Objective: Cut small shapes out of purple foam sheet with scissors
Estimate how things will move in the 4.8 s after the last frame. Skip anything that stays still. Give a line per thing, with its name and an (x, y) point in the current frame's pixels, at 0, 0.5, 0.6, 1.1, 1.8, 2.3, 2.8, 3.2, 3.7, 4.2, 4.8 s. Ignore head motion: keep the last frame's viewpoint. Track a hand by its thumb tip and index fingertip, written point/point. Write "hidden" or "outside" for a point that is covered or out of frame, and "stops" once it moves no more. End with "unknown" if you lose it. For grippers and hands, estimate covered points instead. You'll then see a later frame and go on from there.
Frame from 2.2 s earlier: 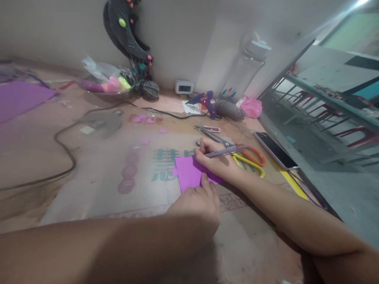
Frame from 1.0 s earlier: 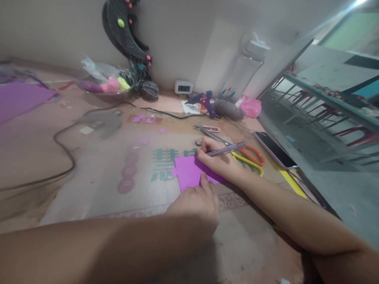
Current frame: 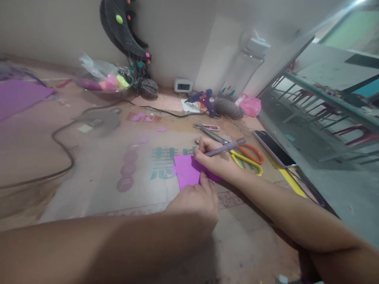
lavender pen: (223, 148) (220, 150) (220, 150) (221, 148) (226, 148) (227, 148) (229, 145) (225, 148) (229, 147) (228, 150) (213, 155)
right hand: (195, 151)/(204, 155) (193, 152)/(203, 156) (192, 152)/(202, 156) (194, 154)/(204, 156) (199, 151)/(208, 154) (201, 152)/(210, 155) (200, 149)/(209, 153) (198, 150)/(208, 154) (200, 150)/(209, 155) (197, 149)/(207, 154) (198, 143)/(198, 142)

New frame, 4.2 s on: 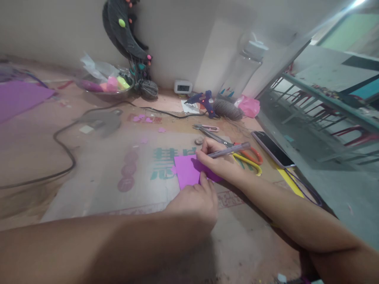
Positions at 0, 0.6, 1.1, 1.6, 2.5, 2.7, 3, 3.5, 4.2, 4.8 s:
lavender pen: (227, 151) (213, 156) (210, 175) (216, 181) (224, 149) (224, 149) (223, 149) (221, 148) (225, 149) (222, 151)
left hand: (210, 199)/(209, 180) (209, 199)/(209, 181) (207, 201)/(203, 192) unknown
right hand: (196, 150)/(206, 155) (197, 144)/(197, 143) (194, 158)/(188, 161) (194, 162)/(190, 164) (195, 151)/(204, 155) (195, 152)/(204, 155) (193, 152)/(203, 155) (192, 155)/(203, 156) (196, 153)/(206, 156) (193, 155)/(204, 157)

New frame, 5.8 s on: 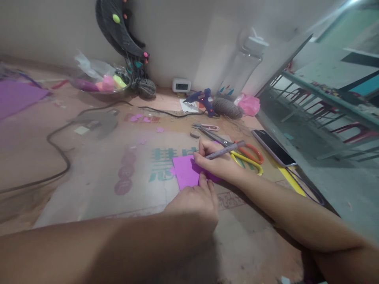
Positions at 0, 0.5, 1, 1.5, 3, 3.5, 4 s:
purple foam sheet: (189, 171) (189, 171) (189, 171) (189, 171) (184, 78) (227, 159) (221, 165)
scissors with yellow and red handles: (234, 151) (234, 151) (234, 151) (234, 151) (240, 141) (260, 141) (244, 147)
lavender pen: (224, 151) (225, 148) (233, 144) (231, 138) hidden (234, 127) (234, 127)
left hand: (211, 201)/(210, 181) (211, 201)/(209, 181) (209, 202)/(210, 182) (210, 200)/(205, 199) (145, 108)/(146, 111) (179, 154)/(182, 148) (178, 172)/(178, 170)
right hand: (194, 155)/(204, 158) (198, 156)/(207, 157) (199, 143)/(209, 149) (204, 133)/(208, 143) (243, 156)/(241, 139) (252, 159)/(256, 145) (241, 158)/(241, 146)

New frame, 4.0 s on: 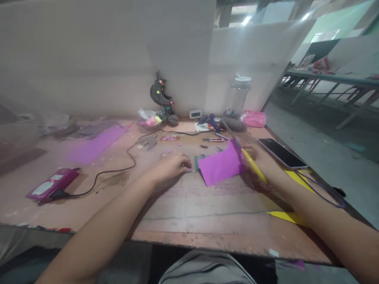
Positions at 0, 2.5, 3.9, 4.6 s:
purple foam sheet: (223, 165) (219, 184) (225, 151) (189, 112)
scissors with yellow and red handles: (244, 152) (229, 163) (252, 147) (244, 159)
left hand: (190, 169)/(191, 169) (184, 147)/(183, 144) (205, 153)/(200, 161) (179, 132)/(179, 141)
right hand: (239, 160)/(238, 151) (232, 170)/(227, 157) (242, 152)/(243, 141) (240, 167)/(234, 159)

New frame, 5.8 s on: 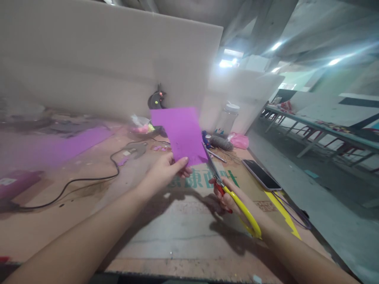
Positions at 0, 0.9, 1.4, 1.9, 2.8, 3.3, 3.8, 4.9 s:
purple foam sheet: (182, 134) (179, 135) (183, 133) (197, 138) (212, 139) (207, 140) (206, 140) (201, 141)
scissors with yellow and red handles: (221, 185) (220, 191) (219, 191) (219, 192) (220, 193) (220, 192) (222, 195) (220, 193)
left hand: (192, 159)/(187, 166) (198, 161)/(194, 171) (193, 159)/(187, 174) (195, 168)/(190, 178) (190, 161)/(184, 172) (192, 163)/(183, 175) (192, 163)/(185, 176) (196, 167)/(187, 180)
right hand: (222, 194)/(209, 184) (217, 197)/(208, 190) (217, 198)/(208, 192) unknown

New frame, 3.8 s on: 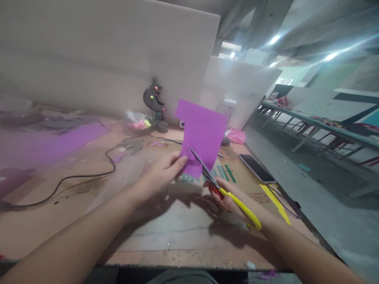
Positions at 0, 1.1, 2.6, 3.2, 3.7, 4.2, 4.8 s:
purple foam sheet: (203, 134) (198, 135) (200, 142) (200, 138) (203, 125) (207, 127) (202, 133)
scissors with yellow and red handles: (219, 188) (216, 186) (219, 185) (214, 175) (208, 159) (211, 156) (210, 160)
left hand: (188, 157)/(181, 171) (192, 161)/(183, 175) (193, 167)/(184, 179) (186, 158)/(179, 168) (184, 140)/(182, 147) (187, 139)/(182, 148) (184, 145)/(179, 152)
right hand: (226, 201)/(206, 190) (226, 197)/(200, 189) (224, 191)/(204, 187) (218, 179)/(205, 182) (215, 159)/(201, 166) (220, 157)/(207, 167) (214, 160)/(205, 169)

